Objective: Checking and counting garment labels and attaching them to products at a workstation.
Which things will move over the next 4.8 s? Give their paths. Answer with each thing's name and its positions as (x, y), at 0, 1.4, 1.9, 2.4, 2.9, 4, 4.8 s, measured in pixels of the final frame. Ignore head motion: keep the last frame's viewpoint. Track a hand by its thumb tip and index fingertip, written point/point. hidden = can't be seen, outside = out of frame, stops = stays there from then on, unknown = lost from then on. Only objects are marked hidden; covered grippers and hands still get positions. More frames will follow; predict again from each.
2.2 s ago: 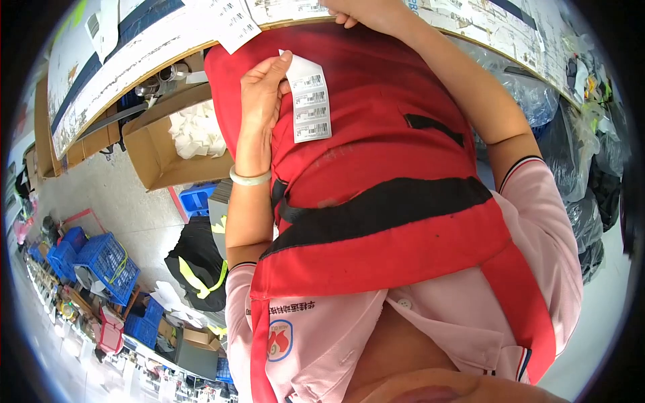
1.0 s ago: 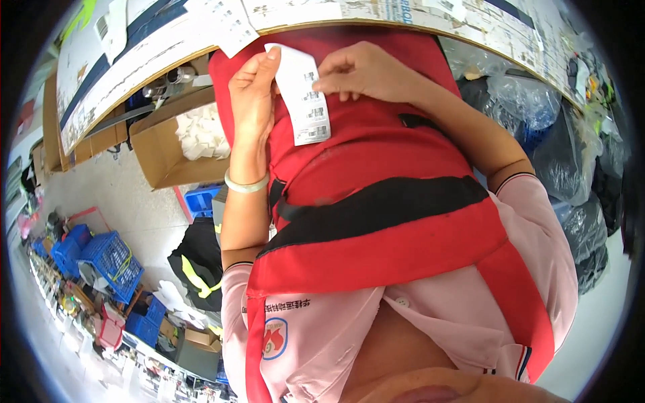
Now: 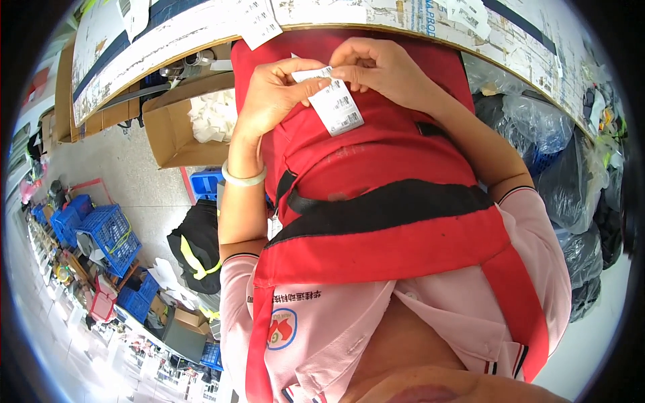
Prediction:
short barcode label backing strip: (331, 98) (320, 97) (322, 96) (324, 95) (330, 84) (325, 91) (326, 91)
small barcode sticker: (317, 76) (335, 13) (332, 14) (365, 11) hidden hidden hidden
left hand: (324, 83)/(325, 70) (315, 58)/(325, 65) unknown
right hand: (337, 78)/(338, 80) (349, 5)/(353, 13) (348, 7)/(351, 15) (385, 6)/(383, 11) (460, 11)/(468, 13) (356, 8)/(357, 16) (349, 4)/(351, 12)

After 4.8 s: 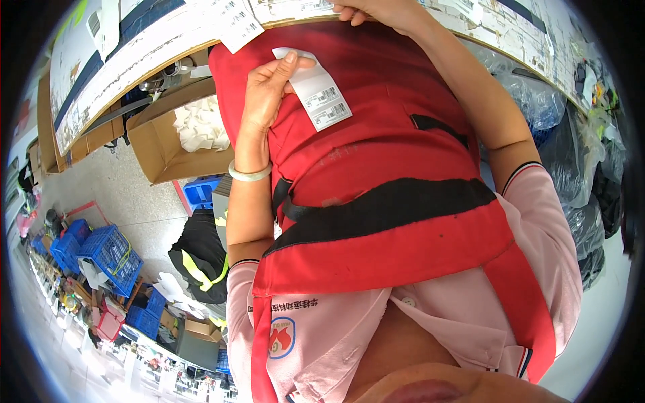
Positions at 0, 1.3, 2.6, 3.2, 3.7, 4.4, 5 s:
short barcode label backing strip: (316, 89) (312, 79) (305, 78) stops
small barcode sticker: hidden hidden (316, 6) (316, 7) (315, 6) outside hidden
left hand: (292, 54)/(311, 64) (306, 71)/(309, 58) (291, 56)/(310, 66) (294, 57)/(311, 65) (295, 58)/(310, 65) (290, 56)/(308, 63) (308, 74)/(308, 57)
right hand: outside/(335, 2) outside/(443, 1) outside outside/(335, 2) outside/(334, 3) outside outside/(469, 2)

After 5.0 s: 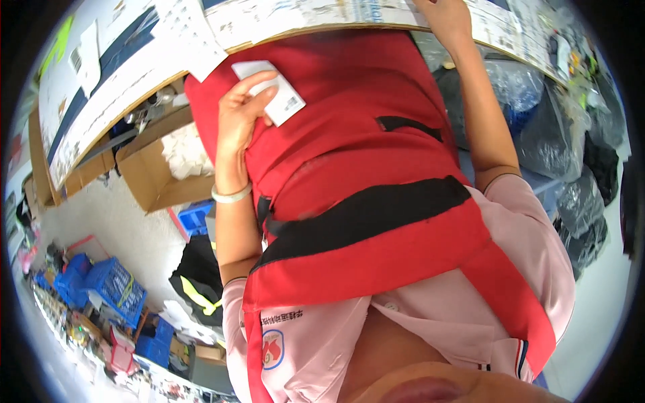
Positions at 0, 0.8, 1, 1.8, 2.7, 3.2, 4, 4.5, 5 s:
short barcode label backing strip: (275, 93) (260, 80) (261, 75) (242, 87) (247, 87) (249, 86) (249, 86) (250, 84) (242, 85)
small barcode sticker: hidden (278, 82) (274, 53) (267, 73) (271, 39) (273, 22) (272, 25) (269, 19) outside
left hand: (275, 92)/(273, 76) (273, 88)/(277, 85) (245, 77)/(273, 84) (208, 82)/(242, 78) (215, 78)/(246, 77) (218, 77)/(248, 76) (219, 77)/(249, 76) (221, 76)/(250, 76) (234, 84)/(240, 75)
right hand: outside (282, 71)/(282, 71) (289, 42)/(287, 43) (277, 59)/(277, 56) (298, 1)/outside (284, 13)/(291, 20) (286, 15)/(289, 21) (288, 11)/(292, 20) outside

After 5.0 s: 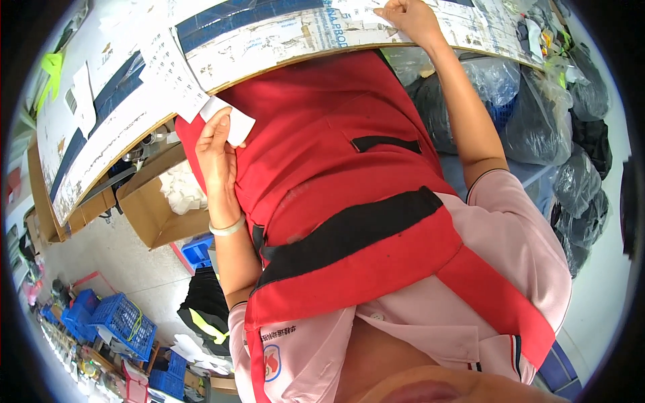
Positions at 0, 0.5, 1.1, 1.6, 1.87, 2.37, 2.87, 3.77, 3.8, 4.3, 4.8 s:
short barcode label backing strip: (231, 120) (187, 193) hidden hidden hidden hidden hidden hidden hidden hidden hidden
short barcode label backing strip: (181, 89) (181, 89) (182, 115) (225, 157) (238, 156) (263, 155) (254, 149) (248, 144) stops
small barcode sticker: hidden hidden hidden hidden (231, 116) (256, 117) (251, 110) (252, 60) (252, 60) (251, 62) (248, 64)
left hand: (224, 120)/(228, 111) (182, 190)/(180, 189) (186, 142)/(191, 134) (232, 139)/(233, 133) (234, 120)/(238, 114) (258, 117)/(260, 107) (253, 113)/(251, 110) (233, 118)/(239, 113) stops
right hand: (380, 14)/(388, 11) (317, 17)/(316, 12) (209, 113)/(215, 122) (226, 102)/(226, 104) (247, 106)/(244, 110) (274, 111)/(263, 118) (261, 101)/(258, 107) (263, 49)/(270, 55) (262, 49)/(269, 55) stops

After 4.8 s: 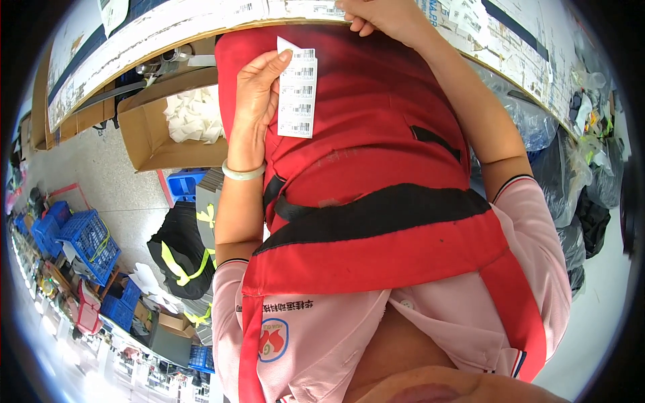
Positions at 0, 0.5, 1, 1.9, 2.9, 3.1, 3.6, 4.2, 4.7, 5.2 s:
small barcode sticker: (324, 9) (367, 2) (456, 23) hidden hidden hidden hidden hidden hidden hidden
small barcode sticker: hidden hidden hidden (303, 53) (327, 9) (326, 8) (324, 9) (462, 23) hidden hidden
left hand: (284, 57)/(291, 54) (279, 61)/(284, 56) (282, 59)/(288, 56) (277, 49)/(289, 51) (280, 49)/(291, 54) (279, 49)/(290, 54) (279, 50)/(289, 55) (276, 49)/(286, 53) (264, 48)/(276, 49) (288, 63)/(297, 53)
right hand: (343, 3)/(347, 10) outside/(385, 5) (467, 24)/(486, 21) (320, 55)/(319, 47) (347, 2)/(349, 8) (345, 2)/(347, 9) (342, 4)/(345, 11) (473, 27)/(477, 37) (328, 71)/(331, 76) (310, 75)/(310, 78)

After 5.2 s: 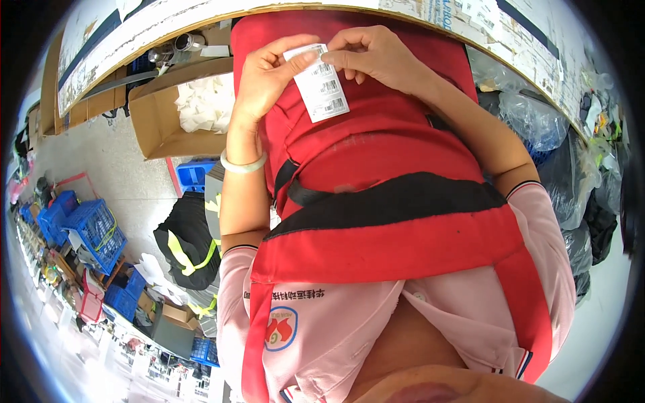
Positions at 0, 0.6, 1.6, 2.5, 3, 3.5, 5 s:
short barcode label backing strip: (319, 84) (337, 75) (325, 78) (325, 76) (316, 74) (327, 67) (326, 75)
small barcode sticker: (311, 55) (326, 45) outside outside (484, 17) hidden hidden
left hand: (304, 46)/(313, 38) (322, 49)/(330, 59) (296, 29)/(321, 40) (291, 28)/(322, 37) (303, 51)/(311, 39) (310, 44)/(318, 36) (305, 38)/(325, 52)
right hand: (326, 59)/(326, 63) (343, 37)/(342, 33) outside outside (492, 16)/(493, 23) (352, 56)/(356, 62) outside

